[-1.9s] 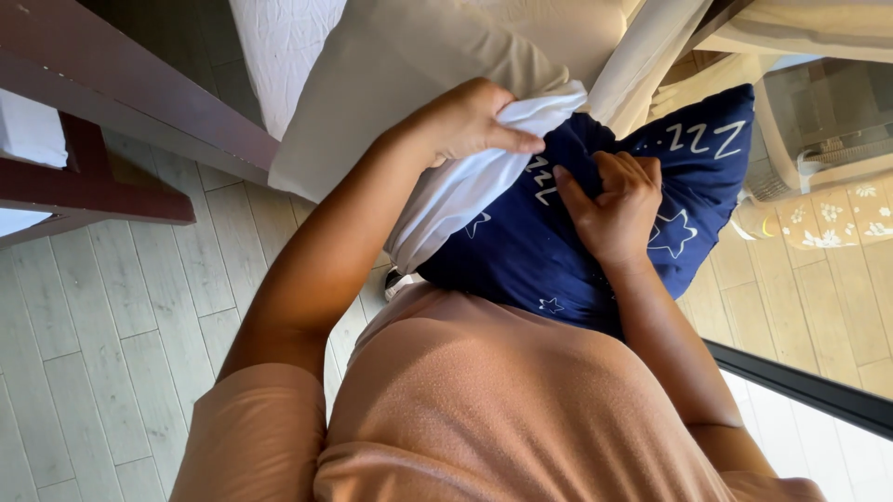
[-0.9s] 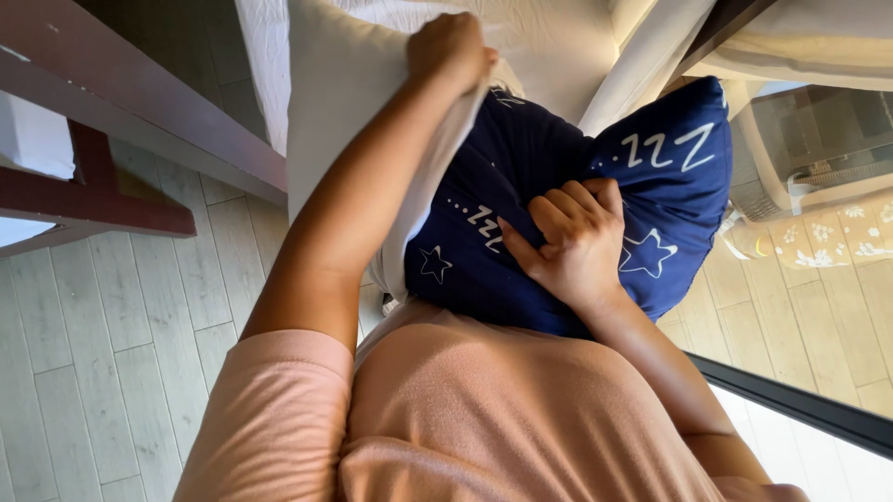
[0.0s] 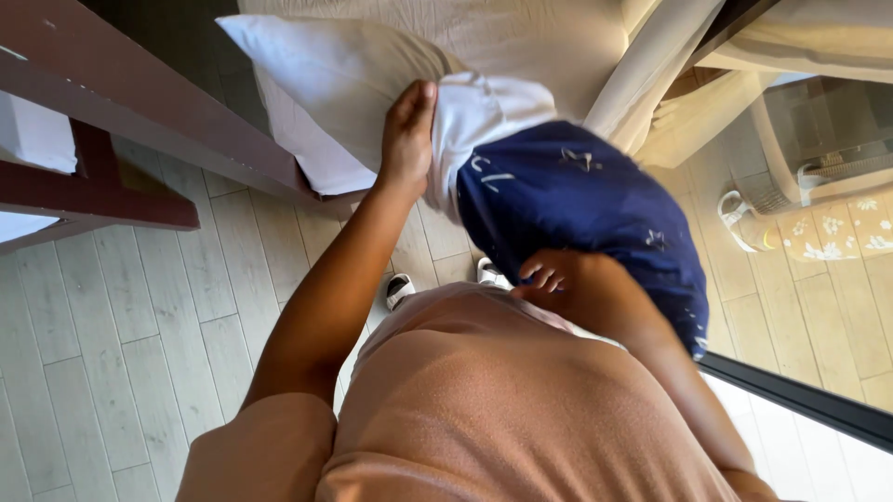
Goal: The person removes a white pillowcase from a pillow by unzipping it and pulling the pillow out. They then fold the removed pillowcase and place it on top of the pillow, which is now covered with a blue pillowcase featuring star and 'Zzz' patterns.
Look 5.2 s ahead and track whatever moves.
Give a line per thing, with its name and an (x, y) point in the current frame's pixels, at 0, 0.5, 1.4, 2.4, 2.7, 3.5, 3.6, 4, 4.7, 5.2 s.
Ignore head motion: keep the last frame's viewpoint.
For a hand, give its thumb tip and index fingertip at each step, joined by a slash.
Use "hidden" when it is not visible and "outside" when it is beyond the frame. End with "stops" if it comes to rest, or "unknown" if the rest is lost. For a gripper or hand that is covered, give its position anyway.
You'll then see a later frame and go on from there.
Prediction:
white pillowcase: (377, 91) (392, 160) (415, 101) (342, 130) (329, 134) (379, 128) (380, 126) (390, 124) (382, 111) (336, 191)
navy pillow with stars and Zzz: (586, 223) (567, 254) (567, 225) (558, 202) (560, 203) (526, 235) (529, 248) (560, 261) (557, 248) (558, 256)
left hand: (430, 84)/(446, 106) (465, 148)/(461, 173) (435, 123)/(418, 118) (469, 110)/(433, 97) (451, 82)/(432, 74) (453, 179)/(469, 189) (453, 186)/(470, 193) (450, 175)/(438, 173) (385, 102)/(373, 111) (451, 163)/(441, 140)
right hand: (524, 294)/(534, 275) (581, 145)/(600, 150) (593, 151)/(592, 157) (509, 227)/(542, 231) (505, 248)/(540, 251) (557, 211)/(569, 146) (521, 249)/(527, 160) (494, 217)/(510, 194) (485, 234)/(512, 212) (484, 258)/(495, 229)

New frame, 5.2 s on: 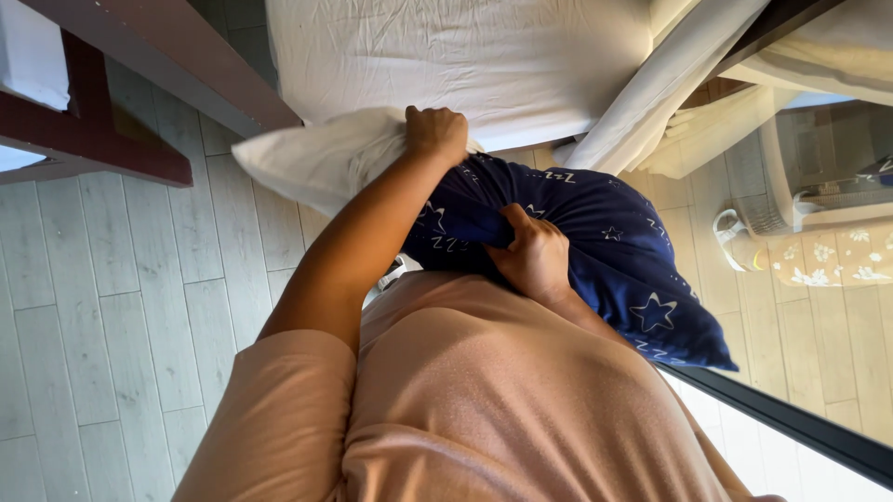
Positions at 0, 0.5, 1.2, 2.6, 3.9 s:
white pillowcase: (342, 160) (418, 93) (406, 97) (402, 150) (487, 114)
navy pillow with stars and Zzz: (565, 251) (572, 205) (584, 212) (623, 226) (588, 246)
left hand: (463, 146)/(455, 121) (459, 130)/(469, 134) (481, 101)/(455, 128) (427, 14)/(424, 43) (405, 170)/(402, 149)
right hand: (490, 245)/(504, 216) (545, 216)/(557, 200) (526, 152)/(563, 136) (533, 201)/(570, 201) (585, 163)/(598, 174)

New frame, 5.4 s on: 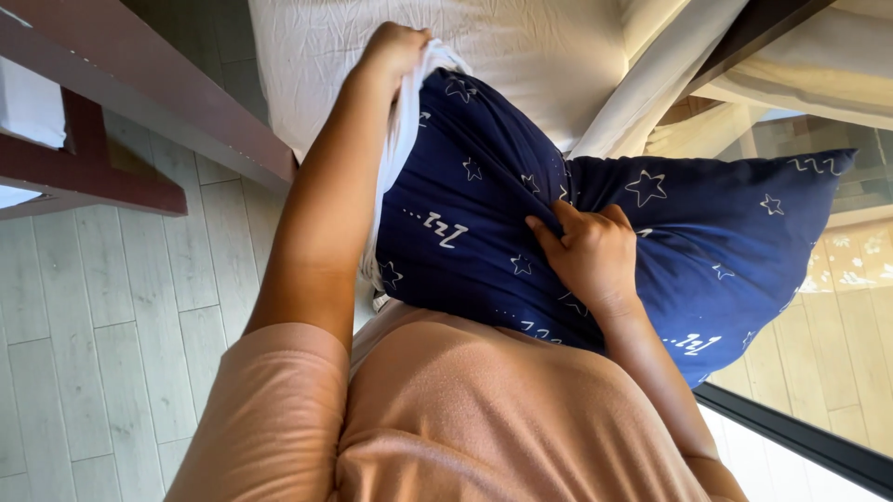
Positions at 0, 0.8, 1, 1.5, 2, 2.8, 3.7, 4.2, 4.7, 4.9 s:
white pillowcase: (398, 139) (343, 156) (322, 146) (284, 181) (349, 175) (422, 183) (447, 206) (434, 199) (419, 222) (418, 222)
navy pillow with stars and Zzz: (586, 237) (579, 193) (600, 164) (514, 102) (454, 75) stops
left hand: (428, 31)/(426, 50) (244, 100)/(277, 104) (177, 143)/(216, 112) (272, 149)/(283, 110) (316, 203)/(314, 138) (409, 168)/(421, 136) (452, 195)/(412, 173) (397, 168)/(408, 168) (402, 177)/(412, 183) (404, 181)/(412, 188)
right hand: (531, 219)/(559, 231) (671, 166)/(665, 169) (717, 126)/(699, 113) (644, 17)/(609, 2) (439, 141)/(427, 142) (466, 175)/(460, 170) (481, 158)/(474, 165) (483, 161)/(476, 164) (438, 198)/(431, 180) (433, 205)/(430, 189)

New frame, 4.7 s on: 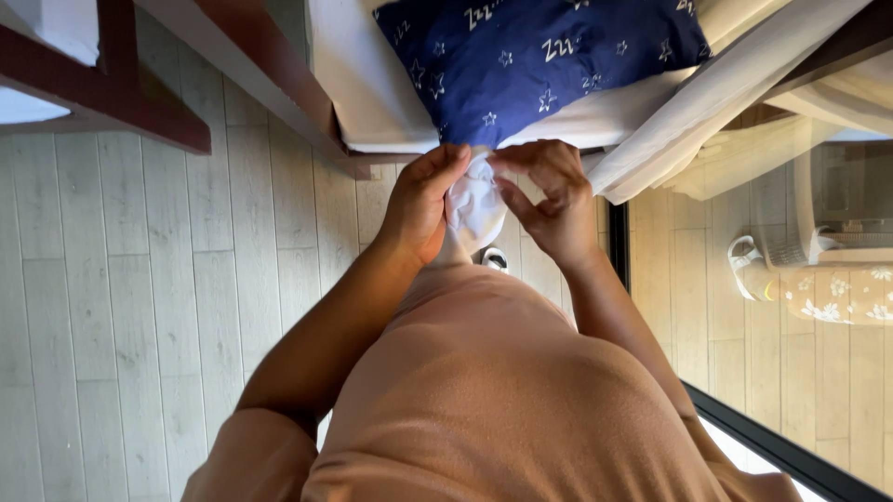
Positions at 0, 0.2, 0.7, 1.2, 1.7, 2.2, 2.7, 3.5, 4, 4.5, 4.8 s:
white pillowcase: (474, 202) (473, 201) (484, 204) (479, 197) (484, 178) (488, 199) (454, 151) (491, 178) (484, 198) (478, 194) (478, 202)
left hand: (463, 152)/(472, 159) (464, 155)/(471, 164) (473, 156)/(481, 168) (474, 156)/(476, 174) (472, 155)/(476, 163) (496, 162)/(484, 165) (405, 24)/(419, 44) (479, 159)/(477, 164) (485, 155)/(479, 176) (476, 148)/(471, 171) (464, 140)/(478, 163)
right hand: (500, 180)/(498, 160) (493, 186)/(495, 168) (527, 173)/(520, 168) (503, 168)/(490, 180) (519, 172)/(504, 174) (518, 176)/(508, 177) (475, 232)/(484, 225) (553, 124)/(521, 129) (508, 168)/(505, 157) (509, 170)/(481, 159) (513, 169)/(498, 165)

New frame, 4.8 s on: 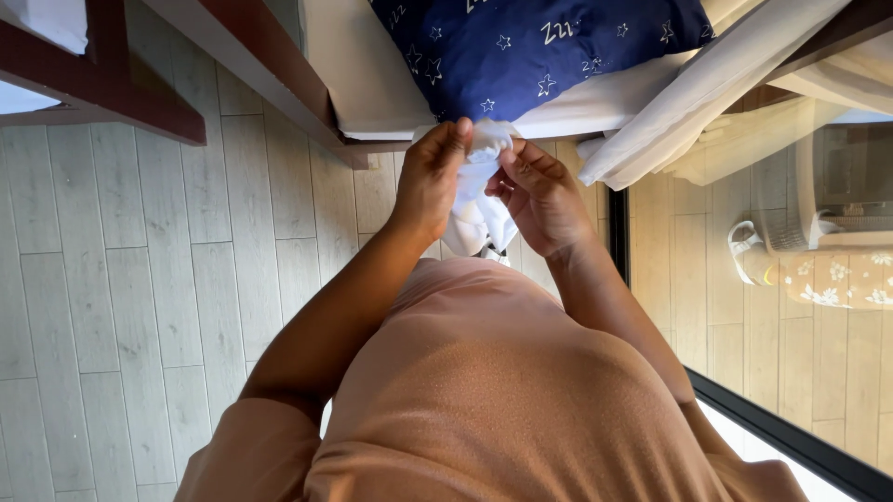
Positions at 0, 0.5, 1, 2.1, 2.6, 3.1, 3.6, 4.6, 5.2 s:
white pillowcase: (477, 188) (482, 194) (506, 165) (474, 141) (479, 151) (488, 126) (467, 187) (466, 169) (536, 117)
left hand: (463, 124)/(477, 148) (474, 135)/(474, 159) (444, 154)/(441, 147) (449, 101)/(454, 91) (518, 114)/(517, 83) (460, 152)/(458, 136) (485, 181)/(491, 158) (462, 115)/(468, 130) (486, 169)/(488, 165)
right hand: (513, 154)/(497, 150) (495, 155)/(504, 148) (581, 65)/(597, 74) (533, 160)/(536, 142) (471, 152)/(461, 165) (593, 68)/(570, 72) (512, 131)/(528, 100) (517, 118)/(513, 104) (624, 49)/(629, 56)

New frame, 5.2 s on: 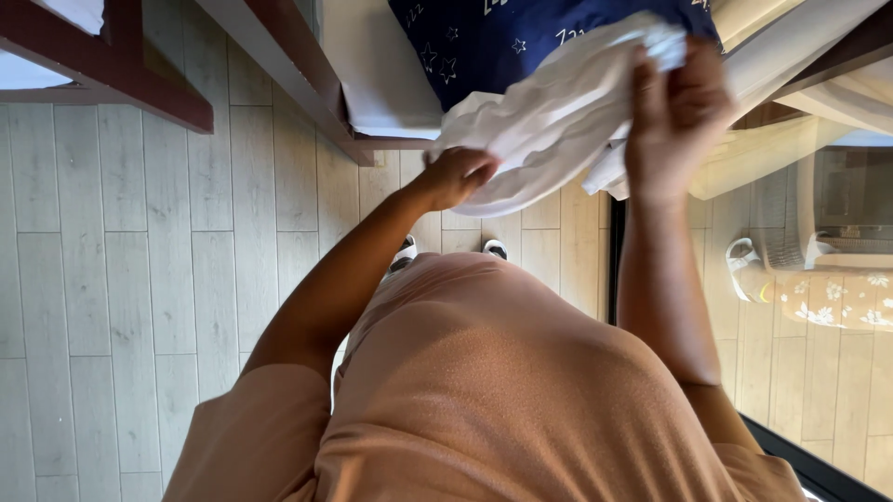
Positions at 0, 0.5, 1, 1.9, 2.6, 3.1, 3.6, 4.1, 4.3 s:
white pillowcase: (551, 119) (426, 104) (447, 97) (512, 191) (525, 197) (530, 202) (539, 191) (527, 202) (527, 202)
left hand: (497, 168)/(499, 165) (238, 74)/(248, 51) (189, 74)/(186, 5) (529, 157)/(533, 158) (544, 166)/(542, 173) (558, 170)/(554, 181) (534, 177)/(531, 186) (539, 165)/(538, 168) (540, 168)/(537, 172)
right hand: (645, 54)/(649, 61) (599, 126)/(598, 115) (724, 96)/(731, 106) (540, 159)/(551, 139) (571, 156)/(583, 118) (598, 160)/(610, 116) (688, 158)/(688, 107) (578, 152)/(580, 136) (574, 153)/(575, 158)

